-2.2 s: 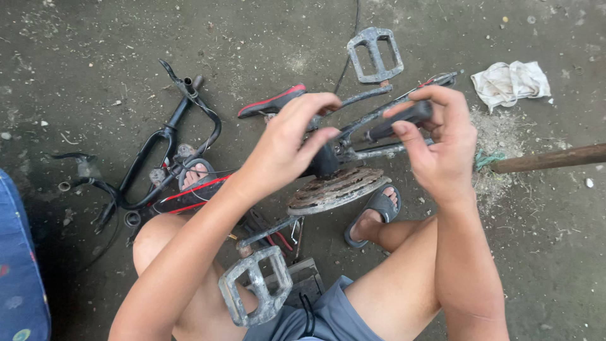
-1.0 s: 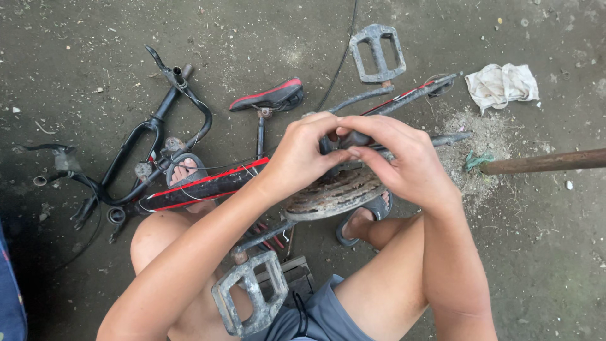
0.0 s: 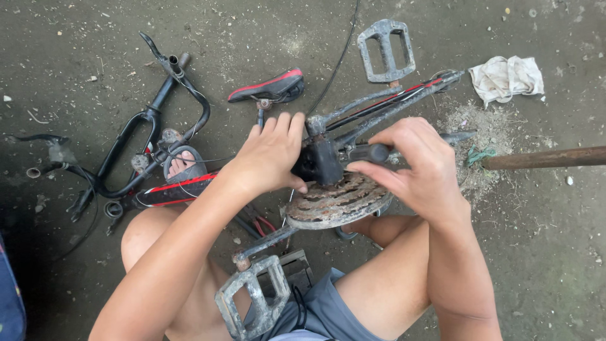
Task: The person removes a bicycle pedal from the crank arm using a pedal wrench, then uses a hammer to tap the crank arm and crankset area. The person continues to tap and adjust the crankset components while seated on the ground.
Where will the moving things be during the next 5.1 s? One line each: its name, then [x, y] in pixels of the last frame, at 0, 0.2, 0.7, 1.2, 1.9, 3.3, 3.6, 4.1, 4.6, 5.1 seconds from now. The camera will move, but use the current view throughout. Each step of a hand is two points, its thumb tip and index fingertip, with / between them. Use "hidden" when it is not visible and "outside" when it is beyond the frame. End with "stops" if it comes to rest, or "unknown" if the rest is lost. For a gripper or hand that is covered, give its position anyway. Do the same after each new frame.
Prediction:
black and red bicycle frame with crankset and pedals: [328, 172] [329, 176] [329, 174] [327, 170] [327, 158] [324, 155] [320, 155] [322, 151] [327, 145] [328, 143]
dark-handled screwdriver: [367, 153] [368, 169] [370, 160] [364, 156] [474, 172] [311, 233] stops
black hammer: [246, 226] [246, 226] [246, 226] [246, 226] hidden hidden hidden hidden [372, 195] [433, 161]
left hand: [302, 194]/[299, 118] [299, 199]/[294, 152] [302, 194]/[291, 168] [301, 190]/[289, 163] [303, 173]/[292, 140] [290, 164]/[291, 133] [294, 170]/[290, 131] [299, 167]/[293, 128] [284, 171]/[297, 129] [276, 163]/[290, 122]
right hand: [354, 163]/[373, 140] [367, 182]/[360, 160] [365, 169]/[373, 147] [363, 168]/[364, 144] [489, 177]/[488, 143] [262, 242]/[268, 234] [265, 236]/[268, 227] [240, 247]/[246, 231] [401, 237]/[402, 223] [452, 216]/[462, 220]

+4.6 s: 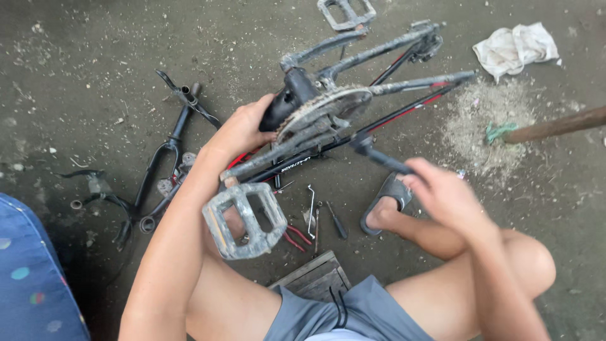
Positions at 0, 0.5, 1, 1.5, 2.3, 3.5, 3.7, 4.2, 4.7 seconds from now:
black and red bicycle frame with crankset and pedals: [311, 106] [314, 106] [317, 108] [314, 105] [311, 105] [360, 127] [366, 130] [367, 117] [364, 116]
black hammer: [382, 158] [424, 96] [365, 139] [379, 112] [384, 111] [360, 106] [373, 130] [330, 155] [310, 147]
left hand: [276, 139]/[279, 97] [268, 133]/[273, 93] [273, 137]/[278, 94] [272, 133]/[275, 93] [270, 134]/[273, 92] [299, 224]/[263, 199] [296, 216]/[275, 191] [295, 223]/[264, 202] [296, 220]/[263, 194]
right hand: [410, 182]/[409, 169] [441, 130]/[456, 135] [409, 148]/[430, 143] [403, 132]/[430, 127] [406, 128]/[426, 122] [393, 127]/[392, 114] [395, 160]/[392, 168] [344, 183]/[337, 189] [329, 180]/[321, 191]

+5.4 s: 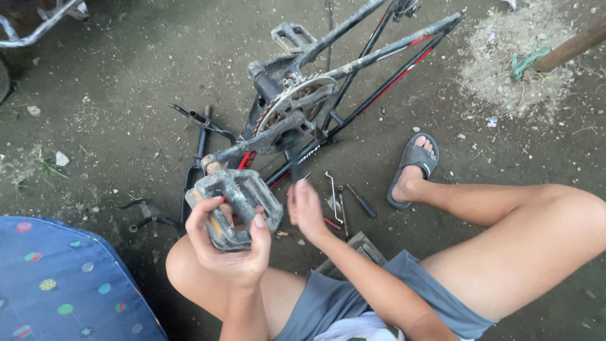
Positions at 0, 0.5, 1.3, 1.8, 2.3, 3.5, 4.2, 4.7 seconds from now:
black hammer: [295, 165] [324, 128] [339, 133] [335, 117] [304, 125] [330, 116] [302, 166] [315, 158]
left hand: [258, 218]/[216, 201] [249, 216]/[206, 201] [246, 218]/[206, 205] [248, 219]/[207, 205] [246, 216]/[207, 204] [249, 218]/[207, 204] [251, 219]/[210, 207] [245, 217]/[204, 204]
right hand: [303, 197]/[295, 214] [327, 150]/[337, 157] [346, 133]/[368, 138] [333, 137]/[348, 144] [321, 147]/[318, 168] [343, 150]/[339, 121] [312, 189]/[311, 164] [331, 179]/[328, 153]

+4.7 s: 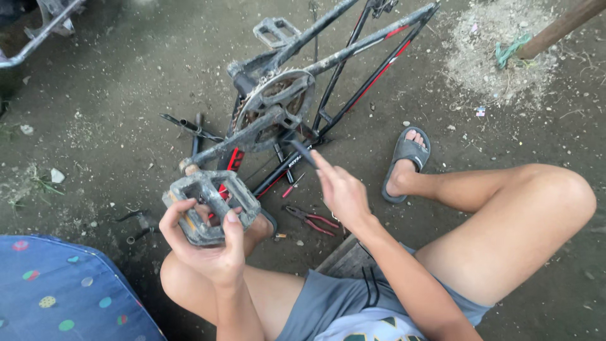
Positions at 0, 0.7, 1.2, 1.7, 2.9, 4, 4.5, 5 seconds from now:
black hammer: [303, 152] [318, 119] [287, 155] [307, 147] [244, 162] [304, 146] [305, 134] [298, 149]
left hand: [232, 212]/[190, 201] [236, 213]/[193, 202] [234, 213]/[192, 202] [231, 212]/[193, 204] [233, 215]/[200, 204] stops
right hand: [320, 171]/[315, 146] [335, 152]/[326, 128] [313, 170]/[304, 148] [324, 170]/[319, 147] [291, 181]/[277, 156] [330, 163]/[322, 141] [325, 166]/[323, 140] [308, 170]/[315, 172]

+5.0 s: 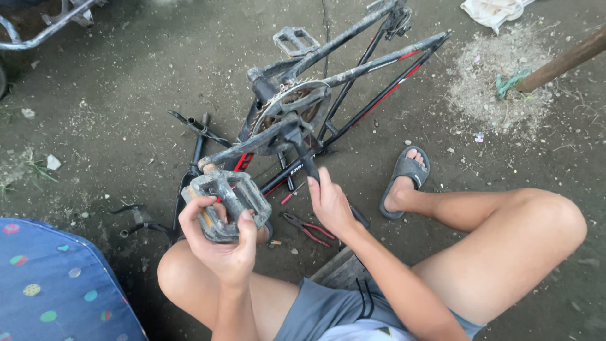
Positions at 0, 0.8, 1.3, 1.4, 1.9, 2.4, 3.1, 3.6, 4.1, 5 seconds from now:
black hammer: [305, 156] [276, 217] [285, 166] [290, 174] [310, 165] [296, 143] [281, 180] [286, 172] [311, 169] [320, 148]
right hand: [313, 177]/[319, 179] [278, 216]/[287, 214] [300, 192]/[301, 199] [300, 196]/[305, 199] [327, 187]/[337, 183] [316, 160]/[328, 145] [293, 202]/[287, 210] [305, 195]/[303, 194] [315, 191]/[316, 179] [341, 178]/[338, 157]

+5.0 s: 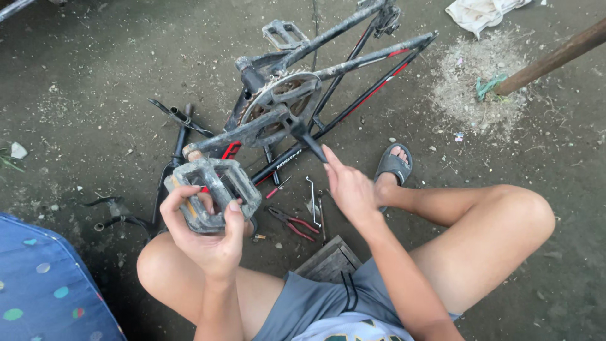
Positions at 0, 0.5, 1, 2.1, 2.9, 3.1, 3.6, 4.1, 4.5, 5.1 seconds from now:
black hammer: [312, 144] [319, 134] [329, 118] [305, 124] [314, 120] [302, 120] [316, 128] [316, 129] [321, 124] [320, 106]
right hand: [332, 174]/[330, 153] [337, 166]/[334, 142] [353, 144]/[354, 119] [334, 145]/[336, 122] [322, 143]/[325, 120] [320, 146]/[322, 124] [336, 148]/[336, 129] [334, 150]/[332, 129] [336, 152]/[334, 129] [339, 134]/[328, 110]

